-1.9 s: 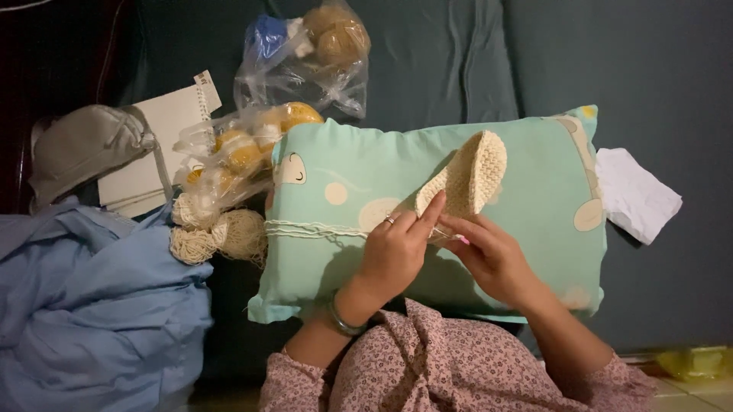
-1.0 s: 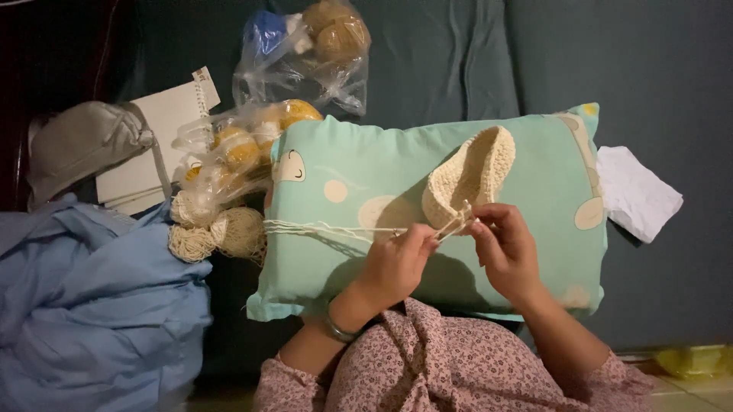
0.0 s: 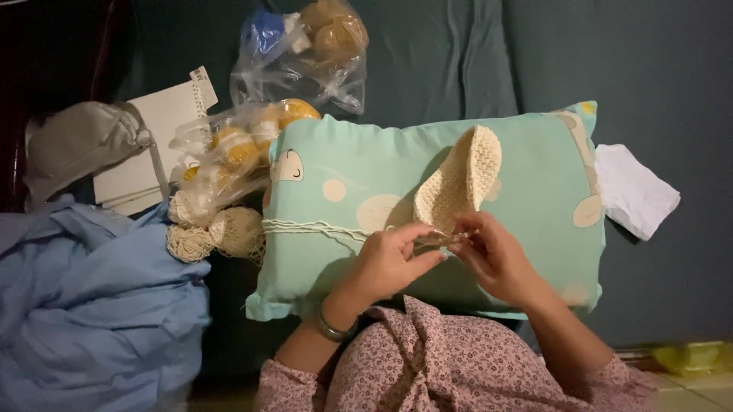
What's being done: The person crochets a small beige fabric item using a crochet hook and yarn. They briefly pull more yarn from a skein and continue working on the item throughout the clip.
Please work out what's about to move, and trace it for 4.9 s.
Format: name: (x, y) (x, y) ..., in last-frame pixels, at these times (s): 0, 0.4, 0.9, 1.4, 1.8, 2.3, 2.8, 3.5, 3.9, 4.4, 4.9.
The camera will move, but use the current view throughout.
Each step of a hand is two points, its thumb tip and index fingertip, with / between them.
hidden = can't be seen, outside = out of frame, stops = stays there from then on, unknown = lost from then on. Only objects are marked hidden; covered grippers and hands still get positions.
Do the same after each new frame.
beige crocheted piece: (460, 184) (467, 183) (465, 179) (467, 181) (452, 181) (436, 196) (447, 195) (449, 185) (446, 184) (442, 183) (437, 181)
pink-handled crochet hook: (454, 238) (483, 232) (467, 221) (474, 236) (465, 215) (445, 231) (484, 245) (473, 239) (469, 235) (468, 235) (466, 240)
cream yarn strands: (321, 229) (367, 233) (326, 233) (323, 228) (318, 228) (311, 233) (324, 230) (334, 231) stops
left hand: (439, 256)/(434, 234) (314, 221)/(320, 202) (436, 247)/(438, 236) (463, 246)/(466, 232) (441, 240)/(448, 217) (432, 248)/(444, 236) (443, 243)/(458, 211) (449, 239)/(466, 203) (452, 239)/(467, 201) (454, 238)/(462, 198) (456, 238)/(446, 189)
right hand: (457, 246)/(455, 229) (474, 241)/(469, 215) (480, 229)/(474, 207) (482, 238)/(482, 223) (471, 216)/(466, 203) (474, 238)/(453, 227) (496, 250)/(466, 242) (494, 257)/(471, 242) (494, 252)/(470, 239) (485, 252)/(471, 234) (470, 245)/(474, 233)

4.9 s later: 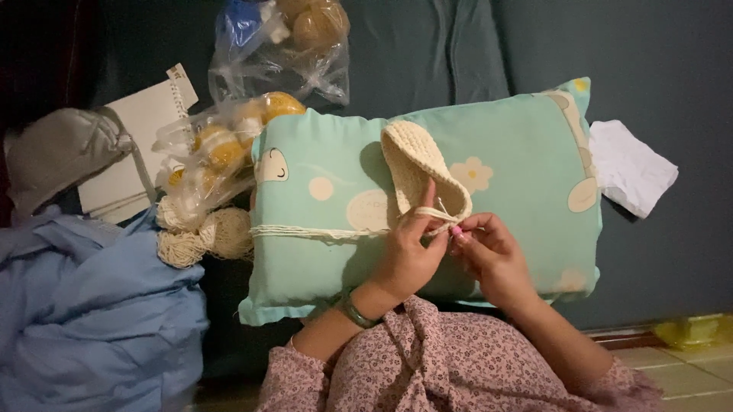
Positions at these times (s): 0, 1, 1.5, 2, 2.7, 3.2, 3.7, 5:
beige crocheted piece: (423, 173) (428, 180) (433, 180) (432, 194) (434, 210) (436, 218) (440, 227) (460, 206)
pink-handled crochet hook: (457, 231) (480, 236) (490, 236) (477, 232) (479, 238) (478, 246) (475, 256) (489, 242)
cream yarn strands: (321, 233) (313, 234) (314, 229) (307, 231) (304, 235) (303, 233) (294, 236) (326, 243)
left hand: (446, 230)/(432, 182) (445, 233)/(449, 202) (459, 239)/(453, 230) (451, 242)/(443, 232) (436, 265)/(438, 242) (429, 267)/(430, 249) (422, 273)/(431, 264) (489, 278)/(469, 269)
right hand: (461, 236)/(465, 224) (491, 253)/(482, 246) (506, 242)/(497, 238) (486, 241)/(481, 232) (492, 240)/(486, 241) (499, 251)/(491, 252) (491, 259)/(488, 260) (483, 242)/(506, 245)

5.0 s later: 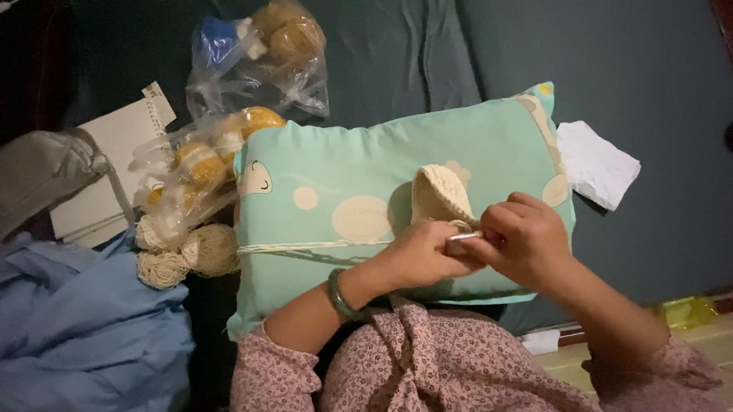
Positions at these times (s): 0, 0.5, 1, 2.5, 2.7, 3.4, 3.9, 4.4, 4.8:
beige crocheted piece: (442, 203) (449, 209) (431, 204) (419, 235) (421, 243) (421, 210) (404, 193) stops
pink-handled crochet hook: (472, 236) (506, 201) hidden hidden hidden (458, 256) (445, 219) (455, 224) (459, 228)
cream yarn strands: (314, 246) (316, 242) (306, 245) (310, 236) (309, 236) (305, 241) (291, 244) stops
left hand: (474, 270)/(455, 263) (480, 264)/(449, 270) (440, 234)/(430, 246) (436, 261)/(457, 248) (425, 232)/(438, 226) (448, 254)/(447, 211) (422, 223)/(423, 213) (419, 236)/(412, 227) (417, 244)/(417, 235)
right hand: (466, 236)/(489, 237) (493, 213)/(488, 230) (447, 238)/(447, 237) (442, 285)/(452, 274) (449, 280)/(458, 273) (460, 264)/(465, 261) (444, 228)/(452, 222) (457, 228)/(465, 233) (463, 233)/(466, 236)

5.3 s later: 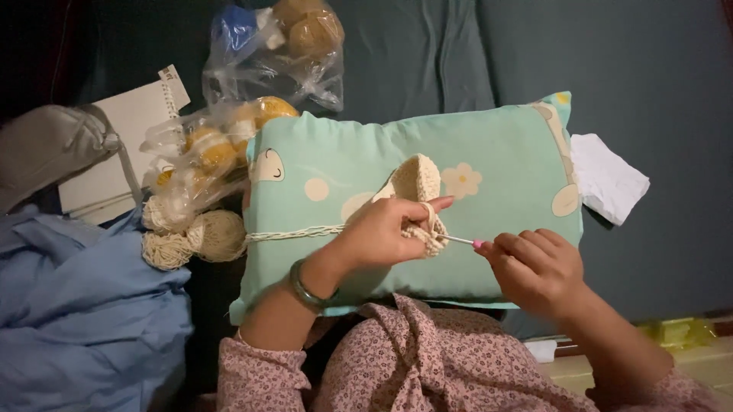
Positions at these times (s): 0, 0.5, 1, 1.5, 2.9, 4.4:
beige crocheted piece: (416, 199) (422, 195) (433, 203) (418, 194) (414, 206) (410, 199)
pink-handled crochet hook: (474, 243) (462, 236) (498, 200) hidden (449, 220) (448, 223)
cream yarn strands: (301, 233) (310, 236) (313, 236) (303, 236) (313, 224) (308, 229)
left hand: (420, 250)/(422, 245) (455, 261)/(443, 253) (446, 260)/(430, 261) (429, 249)/(419, 243) (427, 244)/(424, 232) (444, 240)/(437, 213)
right hand: (482, 250)/(487, 254) (455, 245)/(466, 225) (488, 210)/(489, 229) (448, 246)/(450, 228) (448, 229)/(436, 223) (454, 233)/(443, 213)

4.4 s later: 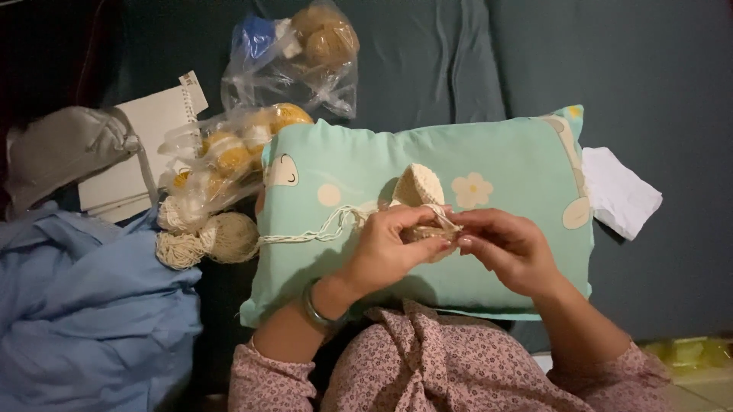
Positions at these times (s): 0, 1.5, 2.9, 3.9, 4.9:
beige crocheted piece: (421, 206) (428, 208) (381, 189) (391, 191) (415, 181)
pink-handled crochet hook: (458, 230) (460, 229) (437, 214) (447, 225) (457, 230)
left hand: (454, 247)/(448, 220) (443, 237)/(444, 233) (427, 220)/(430, 213) (436, 238)/(433, 217) (429, 234)/(440, 231)
right hand: (464, 241)/(453, 221) (484, 247)/(465, 227) (455, 236)/(435, 219) (452, 235)/(448, 234) (482, 244)/(462, 235)

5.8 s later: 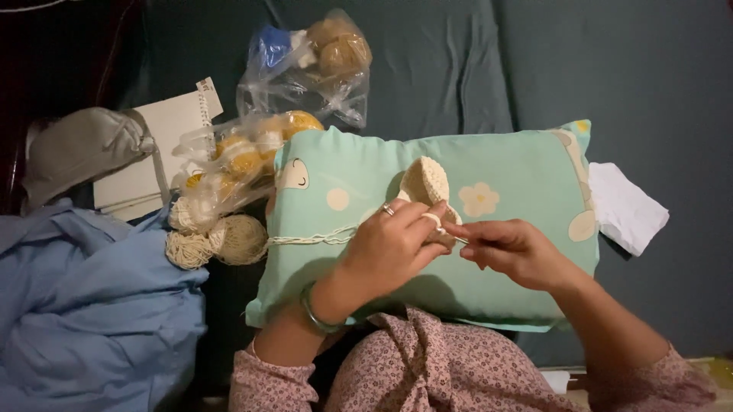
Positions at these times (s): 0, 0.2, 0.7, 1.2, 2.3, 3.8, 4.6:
beige crocheted piece: (428, 196) (424, 197) (430, 193) (434, 205) (438, 212) stops
pink-handled crochet hook: (462, 240) (458, 244) (462, 231) (466, 243) (486, 256) (495, 235) (484, 262)
cream yarn strands: (314, 239) (313, 241) (320, 246) (312, 243) (297, 241) (298, 244) (304, 243)
left hand: (445, 249)/(435, 227) (449, 248)/(438, 224) (458, 243)/(450, 209) (444, 246)/(445, 196) (438, 252)/(427, 250) (447, 260)/(422, 262) (447, 263)/(442, 261)
right hand: (467, 254)/(451, 233) (462, 257)/(448, 241) (464, 242)/(461, 223) (471, 244)/(466, 242) (500, 263)/(493, 265) (501, 247)/(491, 228) (484, 263)/(463, 244)

